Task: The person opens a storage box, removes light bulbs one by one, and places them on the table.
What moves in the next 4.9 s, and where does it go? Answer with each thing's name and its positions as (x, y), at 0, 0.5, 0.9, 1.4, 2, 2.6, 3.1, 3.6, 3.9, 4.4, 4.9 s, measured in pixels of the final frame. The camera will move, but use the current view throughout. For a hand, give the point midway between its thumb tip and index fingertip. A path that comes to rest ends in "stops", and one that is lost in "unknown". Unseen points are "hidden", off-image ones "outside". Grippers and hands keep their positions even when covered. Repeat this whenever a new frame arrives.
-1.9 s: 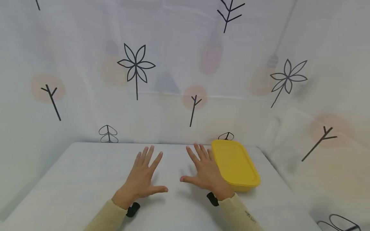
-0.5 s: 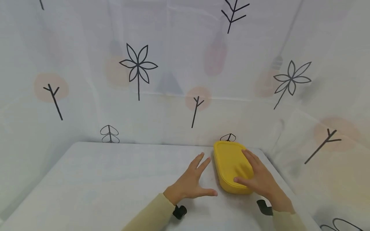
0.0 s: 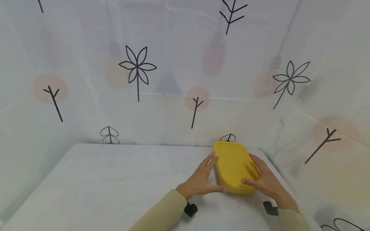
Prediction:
yellow storage box: (235, 173) (236, 173) (236, 173) (236, 173) (235, 174) (229, 171) (222, 171) (217, 169) (211, 169) (205, 168) (199, 167)
yellow box lid: (235, 164) (236, 164) (236, 165) (236, 164) (235, 165) (229, 163) (222, 162) (217, 162) (211, 161) (205, 160) (199, 159)
left hand: (227, 173) (231, 173) (231, 172) (230, 172) (230, 173) (222, 172) (218, 171) (210, 170) (204, 169) (197, 169) (191, 169)
right hand: (252, 167) (258, 171) (258, 175) (258, 175) (258, 175) (250, 173) (243, 172) (237, 171) (231, 170) (224, 169) (217, 168)

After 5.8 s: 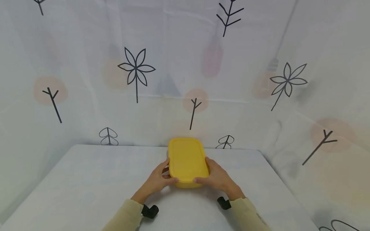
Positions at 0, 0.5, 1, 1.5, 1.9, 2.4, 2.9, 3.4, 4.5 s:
yellow storage box: (188, 167) (183, 166) (178, 166) stops
yellow box lid: (188, 159) (182, 159) (178, 159) (176, 159) (177, 158) (177, 158) (177, 158) (178, 156) (197, 151)
left hand: (178, 169) (173, 169) (168, 169) (166, 169) (169, 169) (169, 169) (168, 169) (168, 168) (190, 163)
right hand: (205, 168) (199, 167) (195, 168) (192, 168) (192, 168) (192, 168) (193, 168) (195, 166) (216, 164)

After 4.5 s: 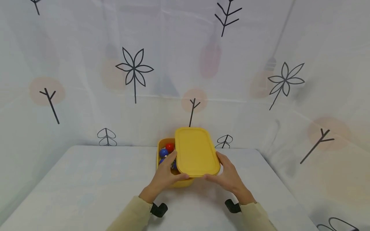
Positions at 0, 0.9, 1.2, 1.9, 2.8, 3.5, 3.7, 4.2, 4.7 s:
yellow box lid: (196, 151) (220, 155) (226, 155) (231, 162) (229, 166) (228, 166) stops
left hand: (189, 163) (213, 164) (219, 164) (229, 169) (228, 174) (224, 177) stops
right hand: (215, 164) (242, 167) (249, 168) (254, 172) (252, 174) (250, 176) (250, 178) (250, 178) (247, 171)

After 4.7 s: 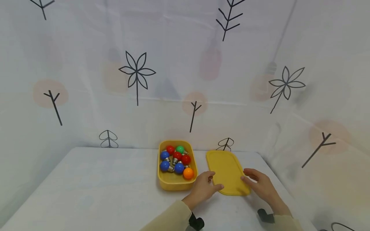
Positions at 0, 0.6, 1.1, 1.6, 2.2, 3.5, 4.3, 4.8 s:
orange light bulb: (188, 173) (188, 173) (188, 173) (188, 173) (188, 173) (189, 174) (186, 169) (171, 159)
left hand: (225, 180) (217, 180) (195, 168) (192, 167) (195, 170) (196, 175) (194, 169) (179, 161)
right hand: (248, 174) (235, 174) (218, 171) (204, 170) (198, 171) unknown

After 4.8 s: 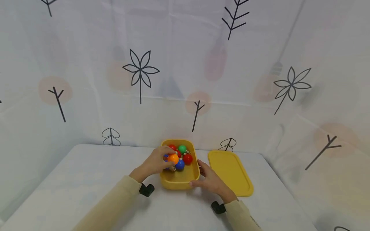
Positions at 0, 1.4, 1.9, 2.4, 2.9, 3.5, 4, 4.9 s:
orange light bulb: (173, 158) (153, 161) (153, 162) (153, 163) (157, 162) stops
left hand: (181, 160) (158, 161) (158, 162) (158, 162) (159, 158) (175, 160) (186, 162) (190, 169)

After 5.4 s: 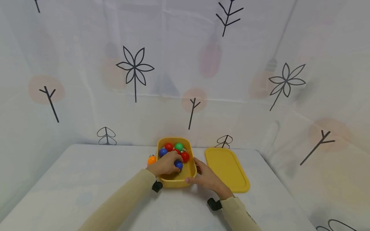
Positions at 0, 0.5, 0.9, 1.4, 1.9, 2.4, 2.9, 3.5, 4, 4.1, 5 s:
blue light bulb: (179, 166) (180, 164) (174, 160) (163, 158) (148, 156) (141, 159) stops
left hand: (187, 167) (188, 165) (182, 161) (170, 159) (156, 158) (148, 160) (149, 162) (149, 161) (149, 160) (151, 160) (174, 163)

